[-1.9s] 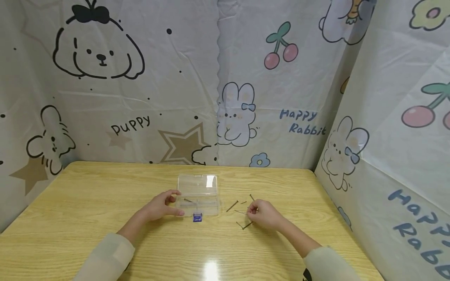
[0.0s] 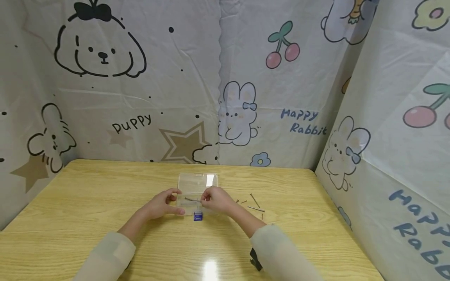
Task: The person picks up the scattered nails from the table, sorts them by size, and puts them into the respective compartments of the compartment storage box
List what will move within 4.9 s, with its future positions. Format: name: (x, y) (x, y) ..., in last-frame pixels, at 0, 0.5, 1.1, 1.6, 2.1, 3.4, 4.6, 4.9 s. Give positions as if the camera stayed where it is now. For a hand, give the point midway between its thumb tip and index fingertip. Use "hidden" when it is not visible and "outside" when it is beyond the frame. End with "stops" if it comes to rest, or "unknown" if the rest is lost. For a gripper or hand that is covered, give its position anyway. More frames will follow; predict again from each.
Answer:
right hand: (203, 201) (198, 199) (196, 199) (195, 198) (196, 196) (231, 205) (253, 219) (253, 219)

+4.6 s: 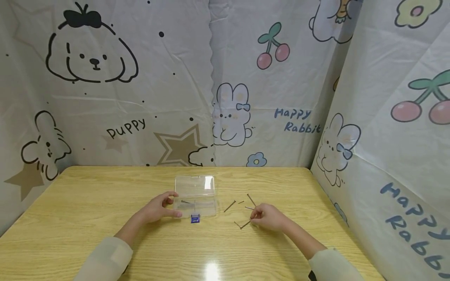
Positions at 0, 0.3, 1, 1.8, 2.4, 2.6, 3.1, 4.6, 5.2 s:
long dark metal nail: (245, 225) (246, 224) (244, 222) (241, 216) (229, 210) (224, 207) (217, 203) (195, 200) (187, 198)
right hand: (250, 218) (249, 218) (250, 219) (247, 214) (234, 208) (231, 206) (224, 202) (203, 199) (195, 198)

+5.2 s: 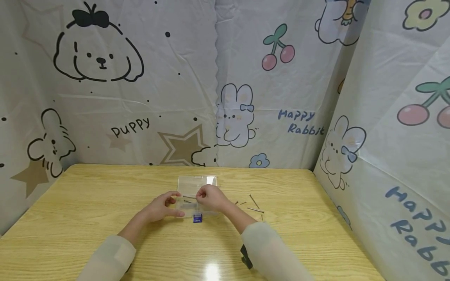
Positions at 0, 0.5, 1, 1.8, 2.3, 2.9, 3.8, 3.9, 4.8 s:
right hand: (198, 198) (196, 198) (196, 198) (196, 198) (202, 194) (221, 193) (245, 197) (248, 198) (262, 208)

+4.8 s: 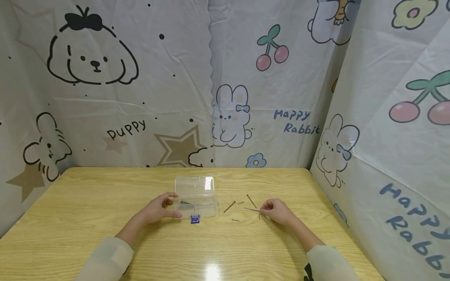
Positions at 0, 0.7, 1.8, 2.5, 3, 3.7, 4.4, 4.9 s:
long dark metal nail: (252, 209) (252, 209) (243, 204) (231, 201) (223, 200) (212, 199) (205, 199) (203, 199)
right hand: (259, 208) (258, 208) (248, 203) (238, 200) (229, 199) (219, 198) (214, 198) (211, 198)

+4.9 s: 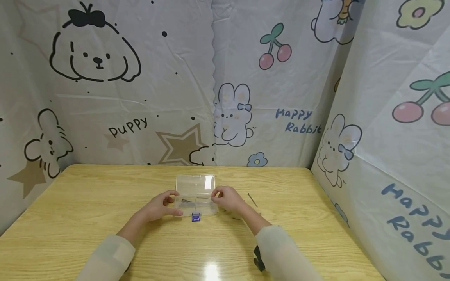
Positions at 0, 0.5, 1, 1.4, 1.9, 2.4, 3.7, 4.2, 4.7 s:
long dark metal nail: (252, 200) (252, 200) (252, 200) (252, 200) (252, 200) (252, 200) (249, 200) (244, 198) (237, 197)
right hand: (212, 197) (212, 196) (212, 196) (221, 192) (236, 192) (249, 196) (255, 200) (250, 198) (242, 197)

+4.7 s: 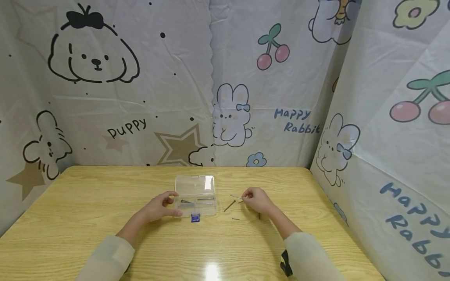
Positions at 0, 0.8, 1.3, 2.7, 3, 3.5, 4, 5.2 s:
long dark metal nail: (236, 197) (225, 197) (217, 197) (203, 197) stops
right hand: (241, 197) (231, 196) (223, 197) (209, 197) (209, 197) (209, 197) (214, 196) (235, 198)

